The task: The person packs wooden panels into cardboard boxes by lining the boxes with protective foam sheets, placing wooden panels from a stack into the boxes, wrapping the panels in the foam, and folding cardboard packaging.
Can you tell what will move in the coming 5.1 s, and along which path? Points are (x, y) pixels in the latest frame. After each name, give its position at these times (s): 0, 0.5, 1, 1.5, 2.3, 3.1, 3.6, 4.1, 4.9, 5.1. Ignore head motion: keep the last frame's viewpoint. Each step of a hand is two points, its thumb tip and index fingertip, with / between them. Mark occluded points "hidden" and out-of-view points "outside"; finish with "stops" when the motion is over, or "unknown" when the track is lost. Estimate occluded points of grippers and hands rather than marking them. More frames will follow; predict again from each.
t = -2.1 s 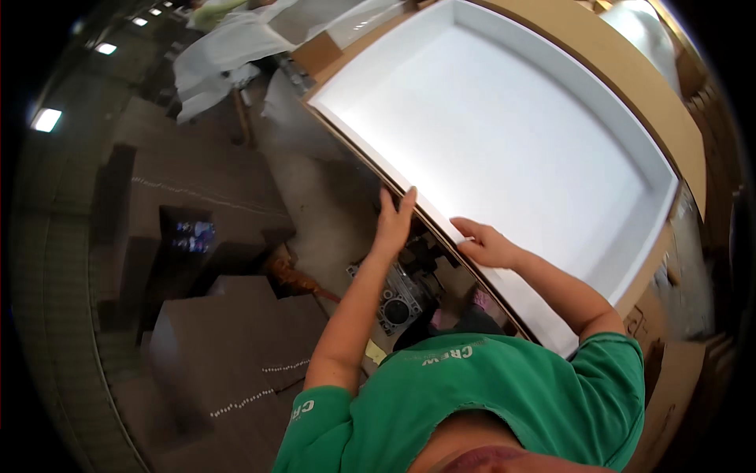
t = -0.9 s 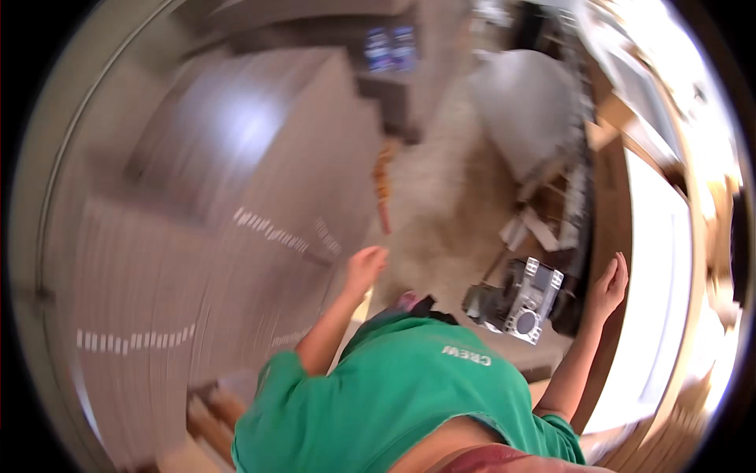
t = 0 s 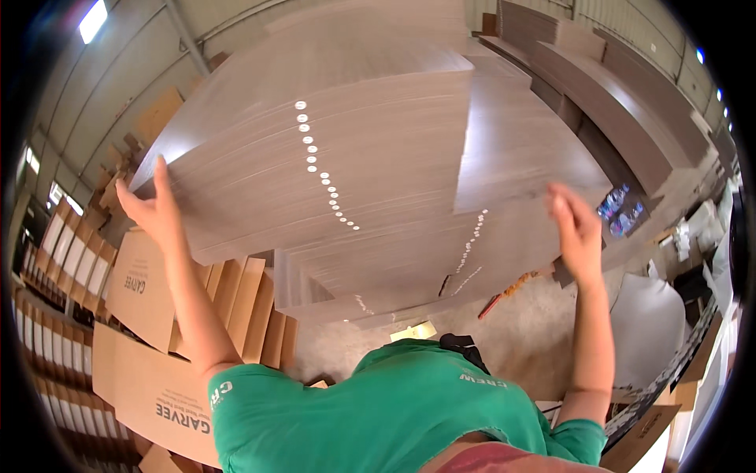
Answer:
gray-brown wooden panel: (319, 71) (304, 69) (298, 75) (295, 85) (474, 183) (512, 281) (574, 401) (678, 362) (647, 460) (644, 463)
left hand: (165, 160)/(126, 174) (132, 183)/(132, 196) (133, 181)/(134, 193) (134, 214)/(133, 205) (487, 428)/(543, 384) (188, 226)/(213, 188) (257, 196)/(318, 120) (694, 248)/(715, 249) (693, 393)/(694, 393) (692, 401)/(692, 402)
right hand: (556, 205)/(553, 193) (471, 61)/(459, 63) (474, 62)/(466, 60) (518, 67)/(503, 61) (671, 190)/(651, 177) (657, 310)/(642, 311) (684, 417)/(676, 420) unknown

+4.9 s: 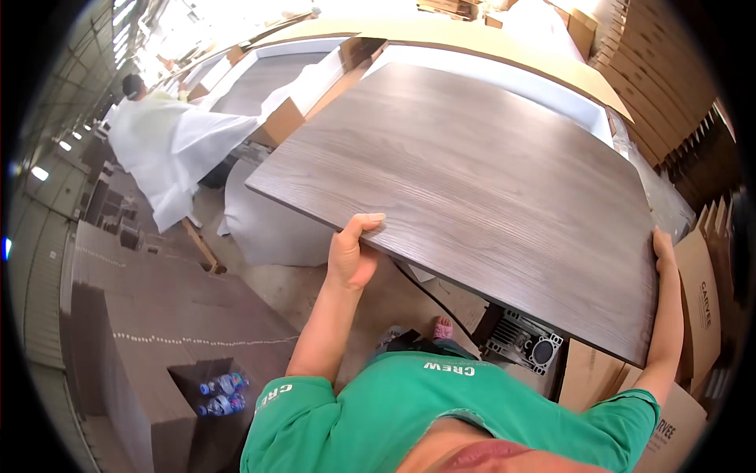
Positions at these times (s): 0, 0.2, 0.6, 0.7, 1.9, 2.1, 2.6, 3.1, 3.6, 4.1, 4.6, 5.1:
open cardboard box with white foam lining: (496, 85) (496, 85) (496, 85) (496, 85) (496, 85) (466, 161) (469, 169) (514, 173) (524, 181) (527, 178) (373, 118) (373, 118)
gray-brown wooden panel: (472, 189) (467, 178) (455, 144) (455, 140) (510, 149) (510, 149) (510, 149) (510, 149) (510, 149) (510, 149) (510, 149) hidden
left hand: (374, 220)/(372, 214) (370, 184)/(373, 182) (362, 154)/(370, 150) (367, 147)/(374, 143) (317, 131)/(296, 128) (307, 147)/(308, 152) (307, 144)/(314, 146) (383, 140)/(374, 140) (411, 162)/(401, 156) (403, 162)/(396, 165) (329, 253)/(331, 254) (326, 318)/(326, 320)
right hand: (657, 225)/(658, 235) (660, 230)/(660, 241) (648, 194)/(653, 207) (641, 181)/(646, 194) (607, 184)/(618, 176) (601, 199)/(610, 197) (610, 231)/(617, 228) (642, 253)/(649, 253) (650, 271)/(661, 272) (629, 186)/(637, 177) (408, 159)/(405, 148) (351, 269)/(354, 267)

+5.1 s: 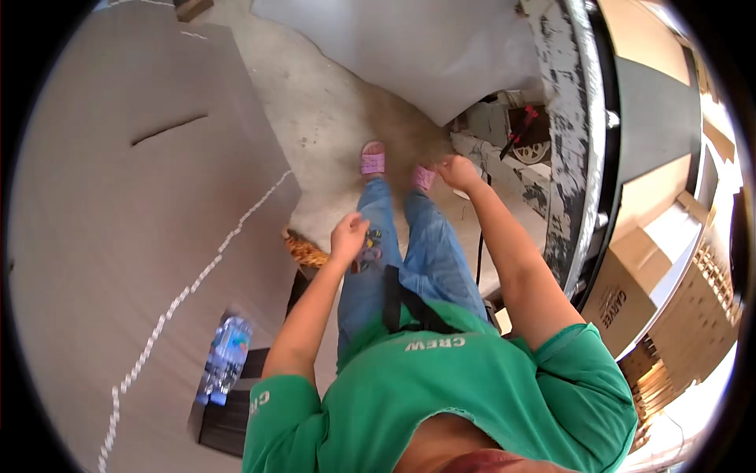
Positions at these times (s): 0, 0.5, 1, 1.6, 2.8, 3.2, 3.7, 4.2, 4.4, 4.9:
translucent white foam sheet: (413, 47) (413, 47) (418, 48) (408, 27) (425, 42) (429, 43) (431, 42) (433, 49) (434, 51) (428, 59)
left hand: (368, 224)/(361, 217) (396, 242)/(387, 222) (365, 164)/(366, 169) (427, 109)/(415, 93) (421, 103)/(436, 104) (429, 104)/(447, 111) (449, 130)/(429, 114) (471, 126)/(461, 129) (467, 129)/(462, 136) (451, 147)/(453, 152)
right hand: (440, 174)/(441, 169) (458, 114)/(467, 117) (443, 75)/(449, 83) (474, 57)/(476, 62) (453, 120)/(454, 115) (457, 109)/(457, 113) (463, 105)/(462, 109) (461, 111)/(464, 116) (461, 113)/(463, 118) (456, 85)/(455, 86)

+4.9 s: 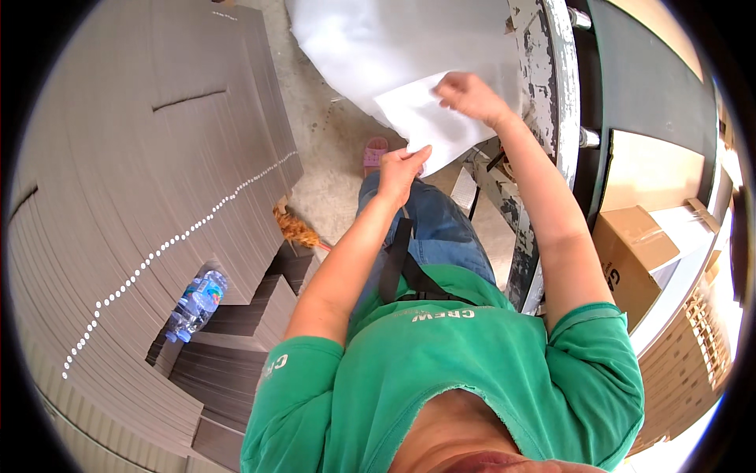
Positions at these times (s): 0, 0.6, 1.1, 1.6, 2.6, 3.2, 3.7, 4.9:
translucent white foam sheet: (408, 65) (410, 73) (383, 27) (325, 42) (406, 150) (402, 289) (441, 319) (469, 388)
left hand: (429, 148)/(431, 153) (409, 179)/(408, 182) (444, 229)/(444, 224) (345, 183)/(343, 179) (354, 163)/(341, 154) (449, 401)/(439, 376) (499, 259)/(492, 234) (516, 374)/(546, 389)
right hand: (439, 91)/(442, 92) (473, 30)/(464, 29) (445, 110)/(478, 67) unknown

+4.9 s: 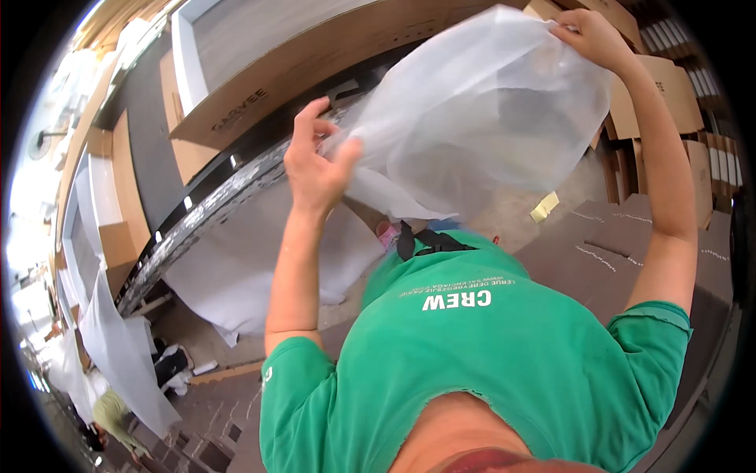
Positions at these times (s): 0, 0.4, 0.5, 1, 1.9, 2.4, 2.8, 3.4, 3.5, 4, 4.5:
translucent white foam sheet: (478, 118) (476, 128) (476, 135) (365, 119) (327, 33) outside (328, 44) (309, 24) (309, 24) (309, 56) (302, 59)
left hand: (350, 139)/(333, 103) (310, 197)/(303, 191) (312, 207)/(308, 206) (144, 137)/(139, 134) (209, 29)/(192, 18) (190, 17)/(187, 4) (164, 155)/(148, 168) (193, 84)/(183, 80) (203, 82)/(194, 74) (194, 92)/(181, 91) (193, 93)/(180, 107)
right hand: (553, 27)/(558, 27) (634, 21)/(617, 8) (636, 31)/(623, 20) (615, 49)/(620, 53) outside outside (525, 16)/(517, 22) outside outside outside/(430, 1) outside

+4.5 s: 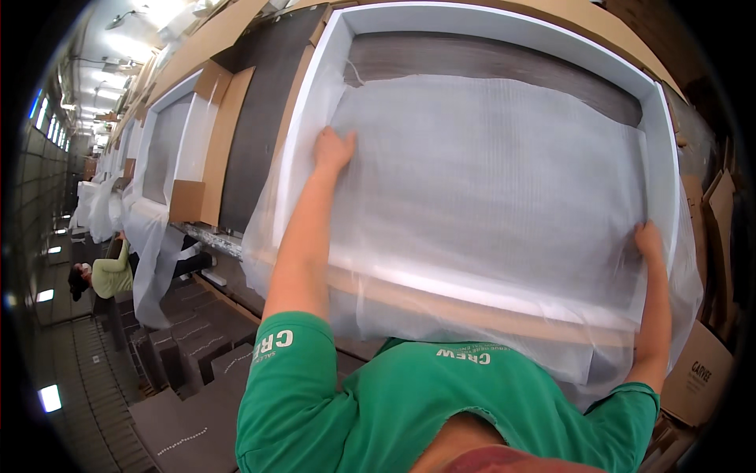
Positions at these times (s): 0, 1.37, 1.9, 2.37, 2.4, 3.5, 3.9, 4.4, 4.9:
translucent white foam sheet: (478, 219) (301, 377) stops
gray-brown wooden panel: hidden outside outside outside outside outside (296, 447) (272, 442) (317, 277)
left hand: (354, 136)/(331, 133) (233, 418)/(229, 416) outside outside outside outside outside outside (180, 346)/(178, 338)
right hand: (639, 224)/(644, 228) (555, 140)/(555, 131) (225, 462)/(222, 460) outside outside (208, 442)/(213, 437) (204, 351)/(226, 311) (450, 144)/(477, 145) (648, 191)/(648, 196)

